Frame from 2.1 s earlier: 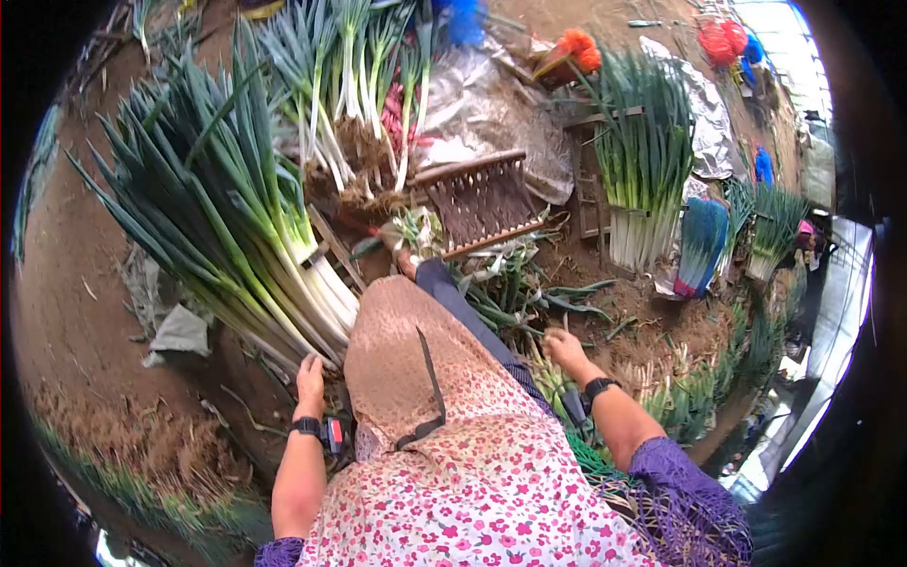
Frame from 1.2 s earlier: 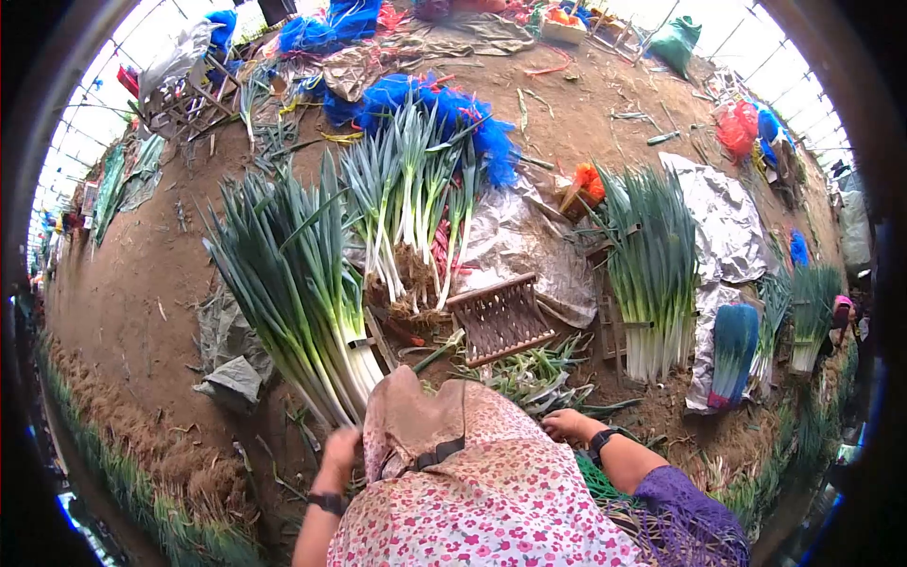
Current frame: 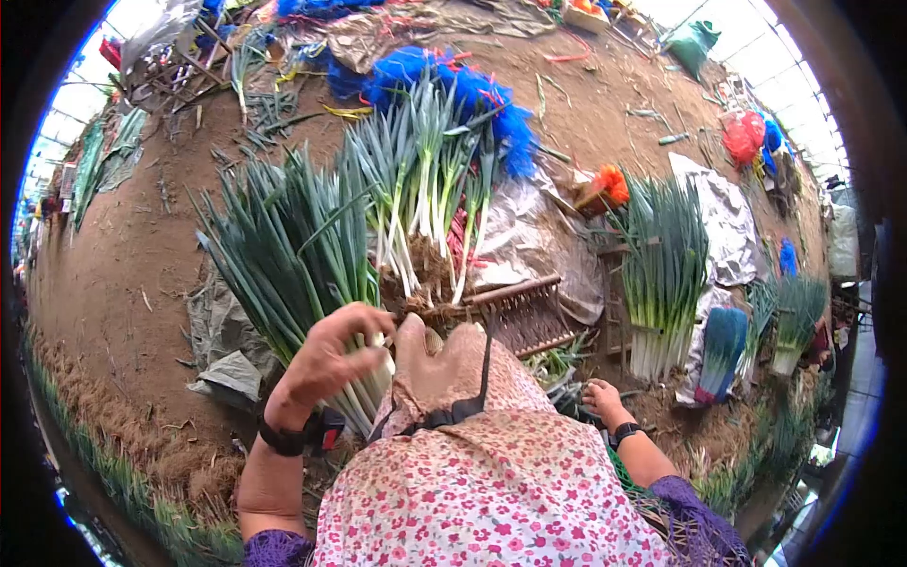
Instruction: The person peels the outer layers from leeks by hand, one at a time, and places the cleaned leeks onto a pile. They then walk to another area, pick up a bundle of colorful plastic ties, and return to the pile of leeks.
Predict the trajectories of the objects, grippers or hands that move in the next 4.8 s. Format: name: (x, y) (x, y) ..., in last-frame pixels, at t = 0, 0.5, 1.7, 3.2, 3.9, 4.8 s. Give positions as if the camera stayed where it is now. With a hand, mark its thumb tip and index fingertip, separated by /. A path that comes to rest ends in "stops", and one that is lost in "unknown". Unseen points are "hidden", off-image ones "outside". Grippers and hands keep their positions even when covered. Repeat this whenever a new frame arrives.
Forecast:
left hand: (385, 360)/(375, 354) (350, 365)/(354, 367) (466, 200)/(463, 209) (528, 7)/(526, 12) outside outside/(553, 1)
right hand: (591, 385)/(589, 381) (580, 386)/(578, 382) (644, 187)/(640, 190) (640, 45)/(641, 50) outside outside

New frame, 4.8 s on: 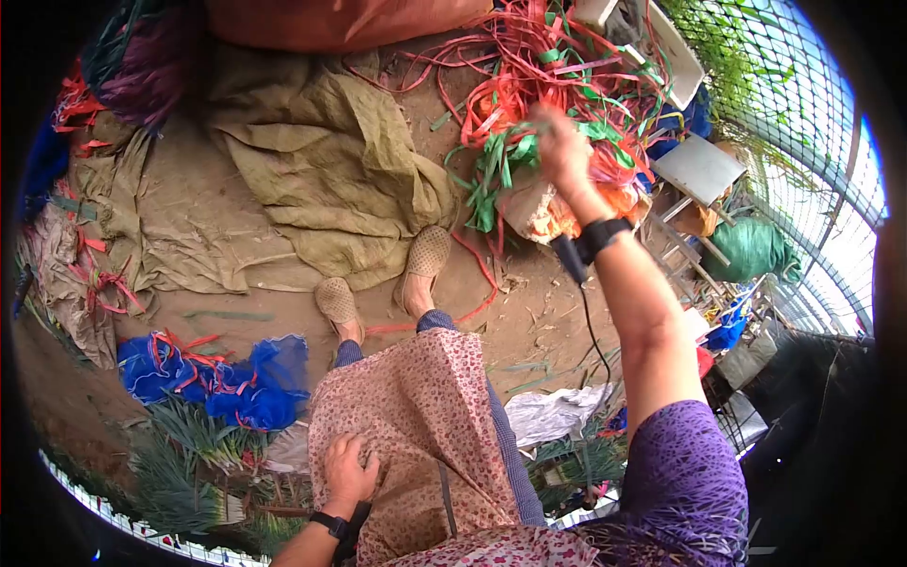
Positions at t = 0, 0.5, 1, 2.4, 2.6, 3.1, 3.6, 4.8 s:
bundle of red and green plastic ties: (536, 92) (512, 111) (379, 364) (369, 381) (375, 377) (357, 512) (352, 514) hidden
single long red plastic tie: (489, 295) (489, 295) (489, 295) (489, 295) (489, 295) (489, 295) (489, 295) (610, 307)
left hand: (373, 458)/(362, 440) (371, 451)/(357, 432) (358, 417)/(359, 399) (351, 456)/(363, 455) (345, 435)/(360, 423) unknown
right hand: (541, 134)/(536, 119) (520, 101)/(536, 99) (415, 458)/(411, 436) (476, 179)/(502, 159) (418, 306)/(413, 258) (389, 557)/(370, 506) (374, 557)/(365, 550) (655, 318)/(649, 325)

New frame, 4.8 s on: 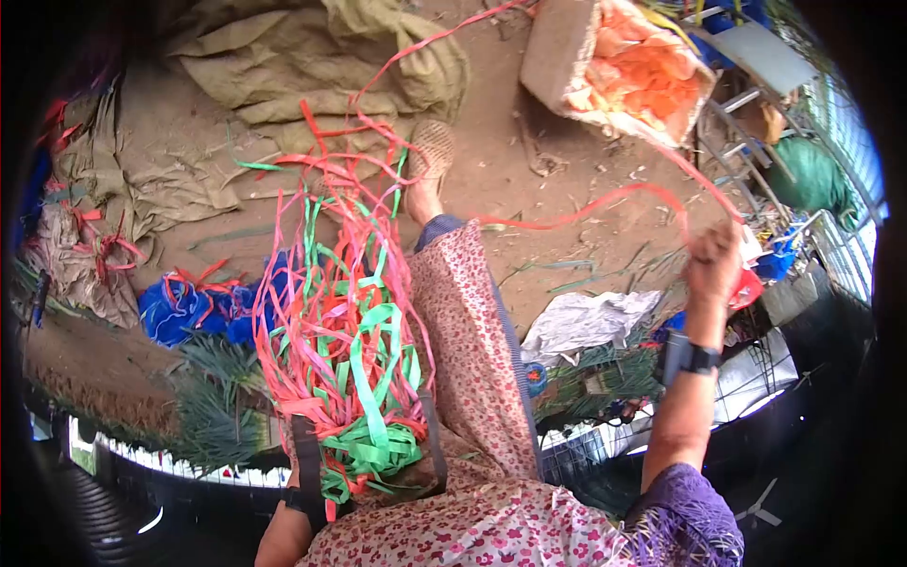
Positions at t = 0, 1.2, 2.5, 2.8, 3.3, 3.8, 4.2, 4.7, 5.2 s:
bundle of red and green plastic ties: hidden hidden (464, 428) (449, 435) (374, 476) (335, 440) (324, 384) stops
single long red plastic tie: (666, 198) (571, 201) hidden hidden hidden hidden hidden (278, 459) (296, 478)
right hand: (727, 218)/(719, 226) outside (242, 498)/(236, 488) (240, 468)/(240, 462) (223, 467)/(220, 459) (269, 490)/(266, 484) (278, 495)/(272, 490) (271, 469)/(267, 464) (290, 478)/(288, 472)

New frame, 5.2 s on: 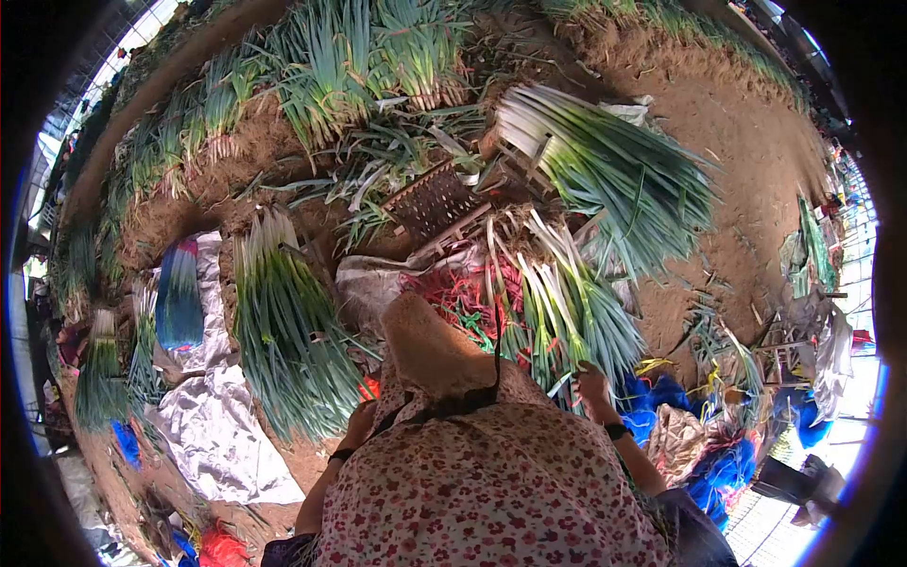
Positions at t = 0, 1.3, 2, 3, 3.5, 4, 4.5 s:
single long red plastic tie: (567, 378) hidden (426, 100) hidden hidden outside outside
heap of leek peelings and leaves: (385, 156) (385, 156) (385, 156) (389, 180) (350, 148) outside outside
left hand: (375, 408)/(380, 404) (280, 209)/(283, 211) (354, 177)/(359, 195) (382, 190)/(387, 194) (332, 166)/(337, 170) outside (305, 6)/(309, 7)
right hand: (580, 375)/(577, 362) (526, 193)/(527, 193) (412, 86)/(416, 92) (412, 149)/(410, 151) (387, 135)/(388, 138) outside outside

